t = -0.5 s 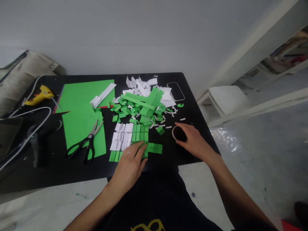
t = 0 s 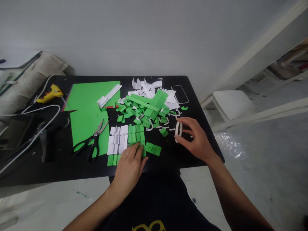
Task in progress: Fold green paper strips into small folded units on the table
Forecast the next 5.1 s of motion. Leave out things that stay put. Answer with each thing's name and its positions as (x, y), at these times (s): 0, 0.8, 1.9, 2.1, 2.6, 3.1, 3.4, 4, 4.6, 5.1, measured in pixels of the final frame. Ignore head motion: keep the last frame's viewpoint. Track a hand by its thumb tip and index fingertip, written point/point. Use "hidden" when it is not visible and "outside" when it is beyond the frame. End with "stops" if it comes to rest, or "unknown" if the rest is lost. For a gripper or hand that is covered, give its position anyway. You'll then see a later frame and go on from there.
black-handled scissors: (92, 141) (94, 138) (86, 136) (83, 133) (102, 136) (131, 142) (137, 142) (132, 138) (132, 142) (129, 139)
thin roll of white tape: (179, 132) (169, 135) (163, 139) (164, 139) (166, 138) (164, 142) (164, 143) (165, 144) (172, 152) (174, 147)
left hand: (146, 155)/(144, 146) (92, 143)/(84, 143) (81, 147)/(72, 148) (80, 146)/(72, 145) (102, 148)/(97, 143) (117, 151)/(122, 141) (124, 149)/(127, 141) (120, 148)/(121, 139) (121, 151)/(123, 141) (116, 147)/(119, 137)
right hand: (175, 135)/(175, 121) (169, 139)/(169, 120) (163, 144)/(164, 121) (163, 144)/(164, 120) (165, 145)/(164, 124) (164, 148)/(160, 124) (164, 149)/(160, 125) (167, 150)/(162, 124) (181, 154)/(171, 123) (182, 148)/(172, 121)

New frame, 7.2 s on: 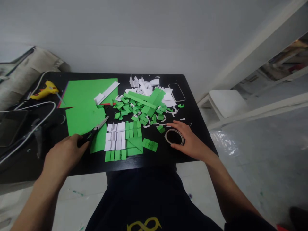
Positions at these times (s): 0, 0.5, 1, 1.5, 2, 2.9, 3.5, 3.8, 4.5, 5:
short strip of white tape: hidden (145, 131) (139, 140) (127, 138) (135, 132) (142, 133) stops
left hand: (90, 140)/(83, 143) (133, 138)/(134, 137) (137, 143)/(136, 149) (125, 143)/(127, 148) (132, 136)/(131, 142) (136, 138)/(138, 141) stops
right hand: (171, 143)/(167, 124) (160, 140)/(145, 126) (149, 125)/(149, 115) (148, 122)/(141, 117) (140, 132)/(141, 128) (137, 135)/(142, 128) (140, 133)/(142, 127) (140, 133)/(142, 127) (139, 134)/(142, 129) (139, 134)/(141, 126)

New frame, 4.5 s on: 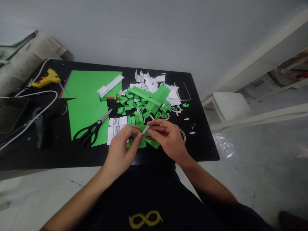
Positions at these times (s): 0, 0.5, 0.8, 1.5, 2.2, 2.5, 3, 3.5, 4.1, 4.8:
short strip of white tape: (146, 129) (145, 129) (145, 129) (145, 129) (145, 135) (145, 134) (146, 133) (146, 134) (146, 133) (150, 139)
left hand: (140, 134)/(141, 138) (140, 134)/(141, 138) (140, 134)/(141, 138) (140, 134)/(140, 139) (141, 136)/(140, 143) (142, 136)/(141, 143) (141, 137)/(140, 143) (143, 135)/(139, 141) (143, 136)/(141, 140) (146, 142)/(145, 145)
right hand: (144, 131)/(147, 126) (144, 131)/(146, 123) (144, 132)/(145, 124) (145, 132)/(146, 124) (146, 133)/(146, 130) (146, 133)/(143, 130) (145, 135)/(144, 129) (143, 132)/(145, 130) (146, 131)/(149, 126) (151, 137)/(156, 132)

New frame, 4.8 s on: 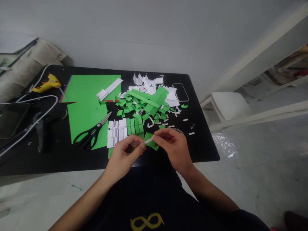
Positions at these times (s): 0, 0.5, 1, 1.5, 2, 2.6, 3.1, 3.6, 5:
left hand: (145, 144)/(144, 147) (147, 144)/(145, 146) (147, 144)/(146, 145) (144, 144)/(145, 145) (144, 146)/(147, 147) (144, 145)/(146, 148) (144, 146)/(145, 148) (145, 146)/(147, 148) (132, 152)/(146, 146)
right hand: (150, 139)/(155, 133) (152, 136)/(155, 135) (153, 135)/(154, 134) (151, 142)/(145, 141) (152, 143)/(145, 147) (151, 143)/(145, 148) (151, 142)/(146, 147) (151, 142)/(147, 146) (154, 141)/(155, 144)

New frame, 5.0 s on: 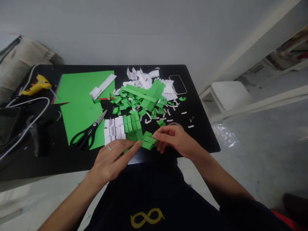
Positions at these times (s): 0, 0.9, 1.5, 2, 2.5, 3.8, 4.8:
small folded green paper piece: (146, 143) (143, 147) (127, 144) (110, 141) (108, 140) (118, 142) (118, 142)
rectangular folded green paper unit: (150, 136) (150, 136) (150, 136) (152, 138) (139, 135) (136, 126) (139, 128)
left hand: (129, 150)/(143, 143) (143, 152)/(141, 144) (127, 150)/(123, 142) (105, 145)/(105, 139) (104, 145)/(103, 139) (117, 146)/(114, 143) (117, 146)/(114, 143)
right hand: (150, 137)/(152, 140) (148, 147)/(149, 146) (153, 144)/(152, 132) (157, 144)/(152, 133) (144, 142)/(145, 124) (137, 130)/(134, 123) (136, 131)/(135, 120)

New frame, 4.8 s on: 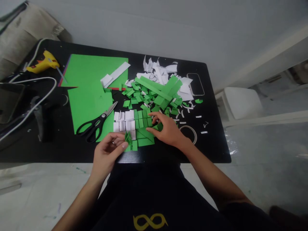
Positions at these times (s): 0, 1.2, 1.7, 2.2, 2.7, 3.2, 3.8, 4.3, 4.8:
small folded green paper piece: (128, 139) (137, 143) (143, 140) (145, 146) (140, 150) (144, 151) stops
rectangular folded green paper unit: (155, 127) (151, 147) (155, 149) (161, 142) (164, 141) (163, 143) stops
left hand: (128, 142)/(124, 139) (134, 150)/(135, 139) (139, 146)/(142, 141) (139, 154)/(141, 148) (136, 155)/(137, 148) (139, 157)/(141, 151) (140, 156)/(148, 151) stops
right hand: (147, 128)/(147, 117) (151, 146)/(150, 144) (151, 143)/(148, 143) (152, 144)/(153, 138) (151, 151)/(154, 138) (152, 151)/(153, 140) (153, 152)/(153, 142) stops

